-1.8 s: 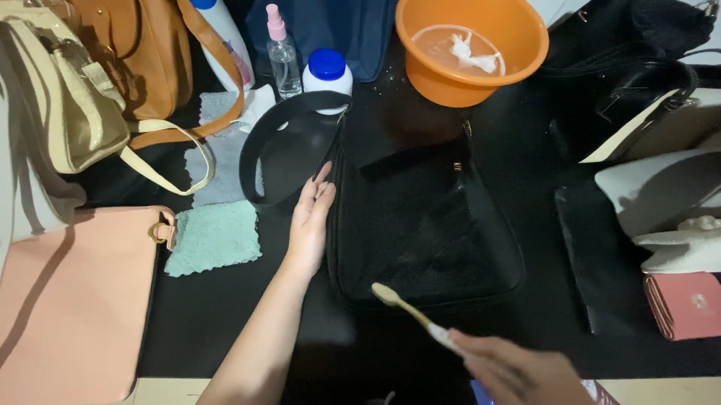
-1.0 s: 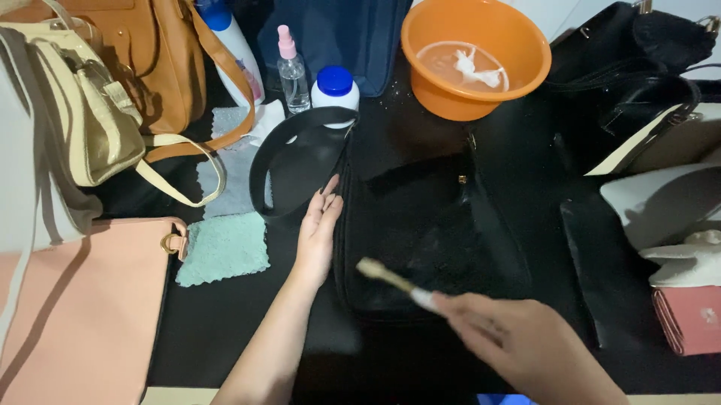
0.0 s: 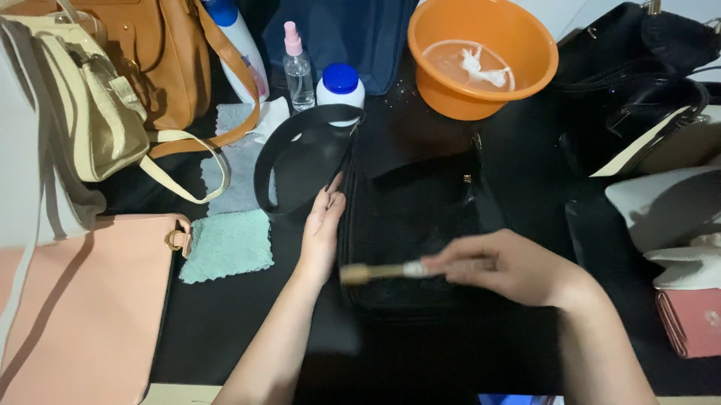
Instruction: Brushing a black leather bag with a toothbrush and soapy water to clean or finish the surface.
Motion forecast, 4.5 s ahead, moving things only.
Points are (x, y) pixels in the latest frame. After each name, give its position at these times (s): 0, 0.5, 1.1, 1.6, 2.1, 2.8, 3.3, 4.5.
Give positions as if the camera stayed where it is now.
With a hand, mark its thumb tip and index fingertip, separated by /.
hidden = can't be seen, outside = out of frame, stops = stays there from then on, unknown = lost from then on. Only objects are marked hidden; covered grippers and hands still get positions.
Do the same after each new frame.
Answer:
toothbrush with white handle: (417, 269) (424, 242) (428, 254) (413, 211) (415, 231) (445, 273) (447, 256) (499, 257)
left hand: (338, 194)/(337, 171) (339, 194)/(349, 194) (338, 194)/(338, 173) stops
right hand: (451, 268)/(427, 268) (455, 261)/(431, 251) (457, 253)/(436, 247) (438, 210)/(424, 207) (442, 242)/(425, 242) (478, 279)/(451, 274) (477, 254)/(452, 246) (535, 273)/(509, 257)

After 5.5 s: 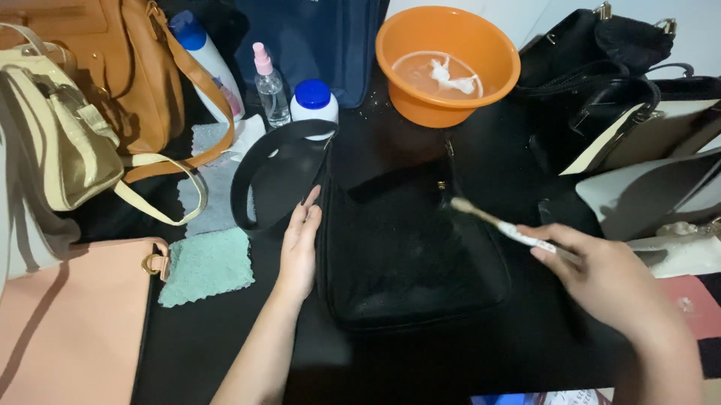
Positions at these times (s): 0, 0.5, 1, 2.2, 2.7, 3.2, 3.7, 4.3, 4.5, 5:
toothbrush with white handle: (514, 232) (471, 281) (483, 314) (489, 281) (492, 282) (467, 283) (440, 272) (503, 310) (474, 303) (460, 270)
right hand: (538, 258)/(518, 244) (498, 302)/(473, 281) (514, 342)/(486, 312) (519, 303)/(492, 284) (522, 309)/(495, 285) (497, 307)/(471, 284) (473, 290)/(445, 275) (542, 337)/(509, 307) (507, 326)/(479, 302) (490, 291)/(465, 277)

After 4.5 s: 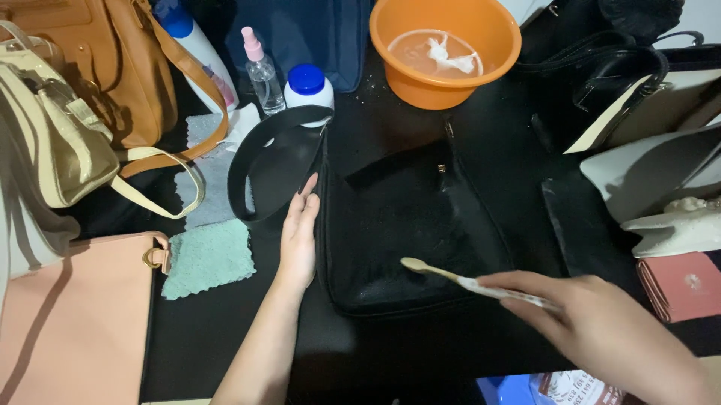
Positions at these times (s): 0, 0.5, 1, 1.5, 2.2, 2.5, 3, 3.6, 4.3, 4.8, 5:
toothbrush with white handle: (474, 286) (460, 254) (485, 244) (489, 273) (467, 275) (424, 268) (498, 299) (463, 253) (496, 267) (502, 266) (465, 250)
right hand: (507, 308)/(479, 285) (490, 274)/(464, 260) (513, 262)/(489, 248) (524, 298)/(492, 273) (495, 298)/(468, 275) (458, 291)/(430, 269) (531, 324)/(496, 298) (493, 274)/(467, 258) (528, 297)/(500, 269) (525, 294)/(503, 267) (487, 283)/(471, 256)

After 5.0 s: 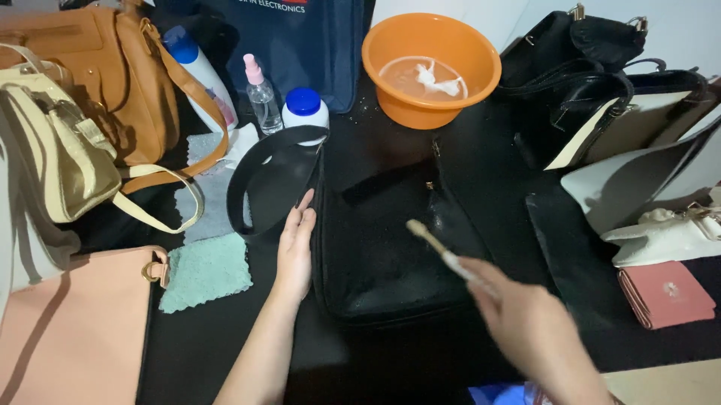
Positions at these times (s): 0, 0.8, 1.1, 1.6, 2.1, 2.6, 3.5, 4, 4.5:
toothbrush with white handle: (454, 262) (446, 313) (506, 280) (422, 275) (445, 292) (447, 249) (525, 275) (548, 272) (533, 241)
right hand: (476, 293)/(461, 267) (481, 344)/(456, 315) (531, 309)/(509, 281) (442, 310)/(426, 278) (472, 324)/(447, 301) (467, 271)/(454, 253) (569, 269)/(536, 264) (587, 302)/(557, 280) (567, 271)/(546, 255)

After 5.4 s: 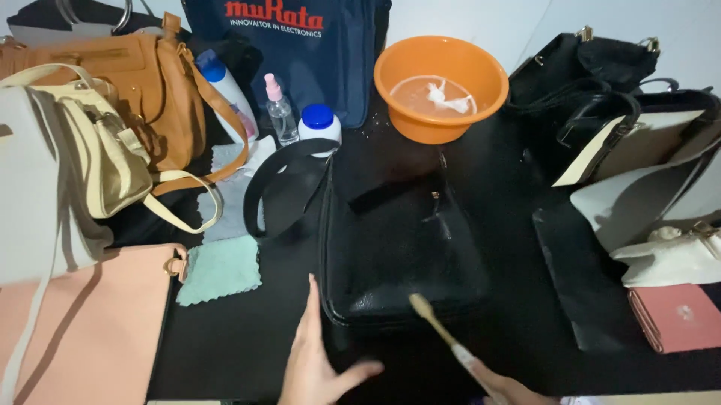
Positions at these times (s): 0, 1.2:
left hand: (378, 364)/(308, 279) (371, 342)/(319, 288)

